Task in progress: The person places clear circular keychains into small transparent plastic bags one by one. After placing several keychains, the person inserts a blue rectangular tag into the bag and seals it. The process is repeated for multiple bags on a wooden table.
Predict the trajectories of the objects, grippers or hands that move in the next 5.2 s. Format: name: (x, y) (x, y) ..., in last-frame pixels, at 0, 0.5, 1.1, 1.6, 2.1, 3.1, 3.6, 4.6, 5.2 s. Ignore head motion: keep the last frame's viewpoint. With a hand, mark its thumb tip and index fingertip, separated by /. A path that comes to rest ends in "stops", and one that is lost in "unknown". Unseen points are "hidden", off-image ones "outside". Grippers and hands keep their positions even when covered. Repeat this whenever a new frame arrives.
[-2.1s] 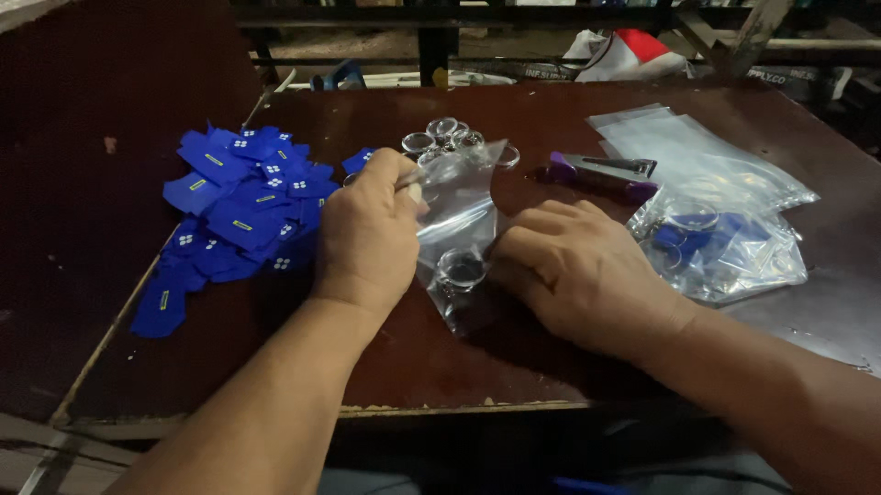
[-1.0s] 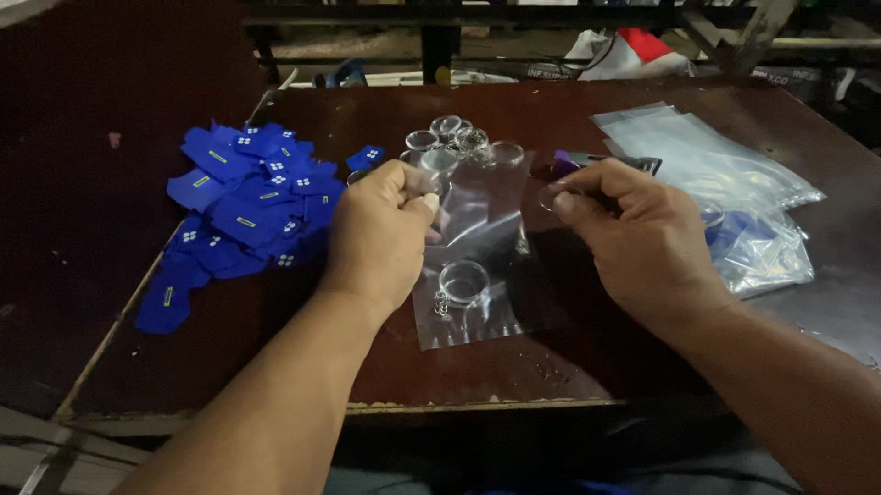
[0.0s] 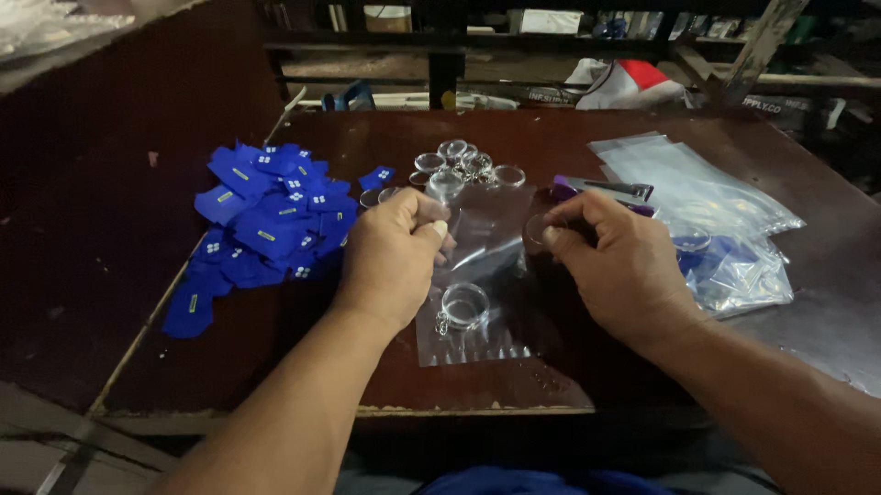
clear round plastic disc: (542, 231) (550, 223) (515, 175) (507, 154) (503, 167) (498, 179) (499, 170) (495, 177) (498, 186)
left hand: (432, 231)/(450, 222) (437, 228)/(453, 219) (445, 229)/(455, 219) (449, 217)/(451, 225) (449, 213)/(447, 227) (447, 213)/(451, 224) (449, 208)/(447, 223) (446, 197)/(440, 224) (444, 210)/(444, 217)
right hand: (553, 232)/(550, 225) (564, 229)/(558, 216) (515, 172)/(516, 178) (512, 158)/(514, 159) (507, 169)/(505, 162) (502, 183)/(507, 177) (506, 170)/(511, 167) (498, 183)/(508, 175) (507, 189)/(512, 181)

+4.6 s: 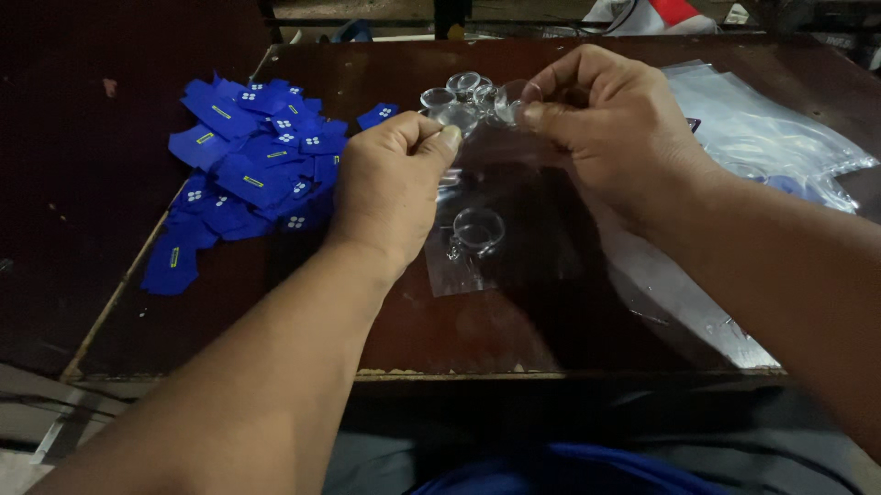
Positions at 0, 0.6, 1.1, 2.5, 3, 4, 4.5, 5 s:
clear plastic bag with round keychain: (496, 203) (496, 214) (499, 215) (498, 218) (488, 224) (493, 228) (490, 223) (485, 219)
clear round plastic disc: (516, 104) (518, 117) (517, 124) (515, 119) (522, 104) (517, 129) (568, 232) hidden
left hand: (456, 133)/(450, 165) (454, 149)/(454, 156) (454, 148)/(454, 159) (456, 157)/(461, 155) (456, 156)/(460, 153) (456, 147)/(457, 167) (449, 147)/(450, 161) (442, 143)/(448, 164)
right hand: (519, 113)/(532, 101) (529, 121)/(535, 110) (525, 130)/(526, 110) (522, 121)/(529, 113) (528, 112)/(536, 93) (524, 131)/(529, 121) (554, 144)/(547, 134) (551, 209)/(546, 199)

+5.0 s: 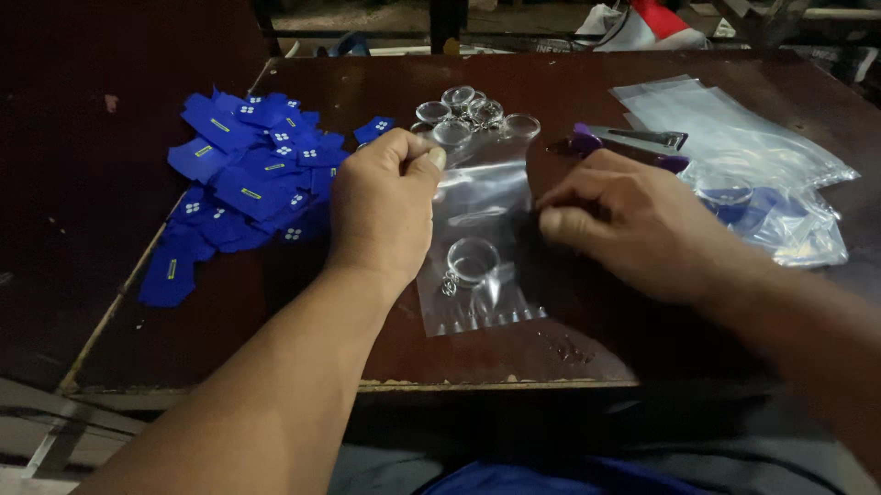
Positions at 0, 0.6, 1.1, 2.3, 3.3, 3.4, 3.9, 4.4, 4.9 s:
clear round plastic disc: hidden hidden hidden (569, 218) (532, 94) (521, 106) (518, 131) (514, 121) (498, 167)
left hand: (437, 155)/(442, 175) (439, 139)/(428, 186) (438, 160)/(443, 165) (430, 161)/(437, 162) (445, 160)/(445, 173) (445, 159)/(445, 172) (442, 154)/(446, 174) (447, 162)/(452, 171) (441, 161)/(444, 169)
right hand: (543, 219)/(539, 209) (551, 244)/(575, 225) (550, 229)/(569, 215) (589, 207)/(587, 204) (541, 91)/(534, 92) (530, 107)/(517, 105) (521, 129)/(516, 127) (520, 123)/(513, 120) (554, 153)/(538, 144)

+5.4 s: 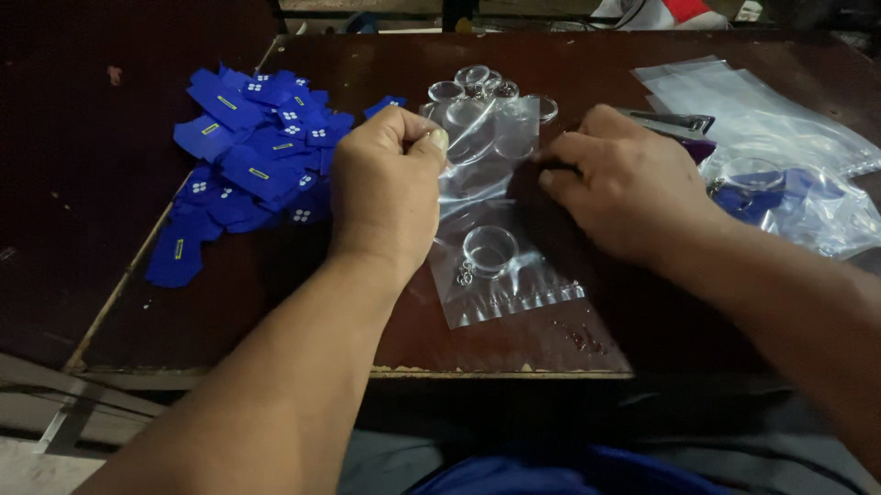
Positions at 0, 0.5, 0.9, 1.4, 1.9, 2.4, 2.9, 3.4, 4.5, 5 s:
clear round plastic disc: hidden hidden hidden (578, 160) (584, 160) (583, 162) (589, 161) (588, 153) (530, 133) hidden
left hand: (436, 141)/(444, 153) (424, 133)/(431, 147) (440, 142)/(445, 157) (443, 143)/(448, 155) (448, 150)/(453, 158) (453, 154)/(463, 162) (452, 151)/(459, 156) (457, 156)/(460, 158) (457, 140)/(458, 155) (452, 143)/(452, 154)
right hand: (545, 178)/(544, 160) (547, 177)/(546, 163) (549, 182)/(561, 159) (579, 159)/(575, 154) (587, 154)/(579, 151) (594, 157)/(596, 152) (595, 155)/(595, 148) (595, 151)/(602, 136) (531, 136)/(533, 127) (550, 121)/(540, 96)

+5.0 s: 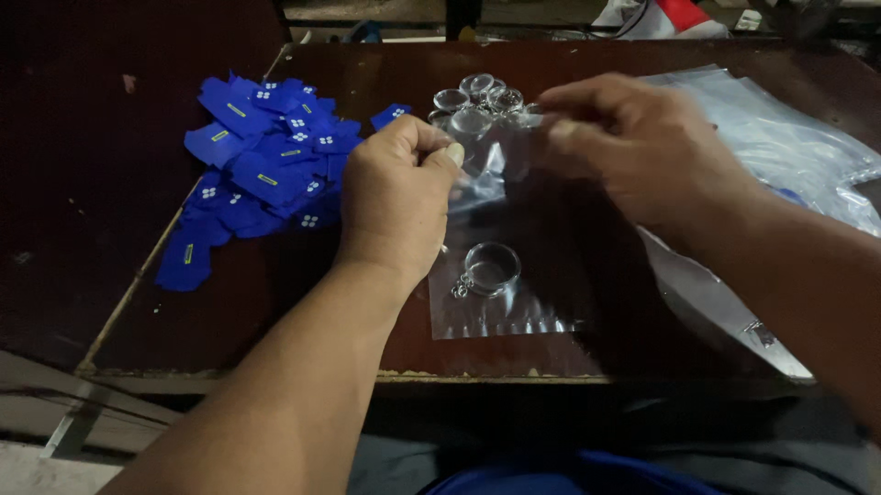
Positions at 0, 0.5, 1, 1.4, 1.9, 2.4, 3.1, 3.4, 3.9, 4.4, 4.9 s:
clear plastic bag with round keychain: (502, 228) (502, 228) (471, 229) (473, 228) (482, 227) (484, 229) (490, 233) (492, 239) stops
clear round plastic disc: hidden hidden hidden hidden hidden hidden (563, 162) (581, 153) (585, 159) (585, 162) (625, 104)
left hand: (456, 152)/(456, 163) (448, 150)/(451, 157) (419, 137)/(422, 155) (425, 139)/(430, 154) (430, 143)/(433, 160) (442, 160)/(446, 158) (441, 167)/(448, 156) (443, 172)/(450, 162) (441, 168)/(448, 160) (445, 169)/(450, 162) (456, 163)/(456, 163)
right hand: (553, 130)/(542, 106) (629, 174)/(621, 173) (515, 217)/(496, 188) (485, 220)/(486, 165) (545, 187)/(535, 181) (539, 193)/(554, 168) (563, 163)/(571, 165) (571, 159)/(572, 159) (558, 177)/(562, 178) (556, 179)/(559, 178) (591, 124)/(582, 126)

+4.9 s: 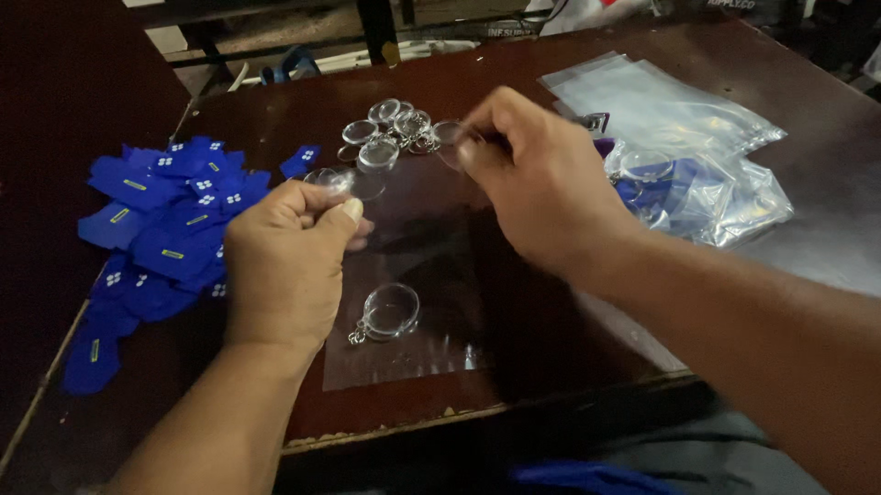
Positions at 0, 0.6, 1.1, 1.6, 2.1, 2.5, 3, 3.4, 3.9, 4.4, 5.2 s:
clear plastic bag with round keychain: (406, 275) (410, 282) (408, 278) (423, 255) (422, 252) (424, 249) (421, 220) (393, 171) (400, 206) (401, 205) (395, 223)
clear round plastic disc: (457, 148) (406, 160) (411, 162) (436, 137) (466, 280) (466, 280) (466, 280) (466, 280) (491, 258) (512, 239) hidden
left hand: (356, 203)/(356, 203) (373, 205)/(377, 214) (364, 198)/(367, 203) (378, 181)/(381, 184) (370, 184)/(373, 188) (365, 181)/(368, 184) (380, 175)/(370, 173) (367, 179)/(363, 184) (362, 193)/(372, 184) (350, 195)/(366, 188) (345, 195)/(356, 185)
right hand: (471, 149)/(464, 151) (411, 159)/(410, 165) (425, 158)/(414, 157) (447, 127)/(440, 130) (470, 142)/(452, 128) (491, 155)/(481, 137) (452, 141)/(458, 145) (449, 176)/(444, 173) (514, 272)/(499, 250) (529, 242)/(508, 209) (448, 290)/(462, 290)

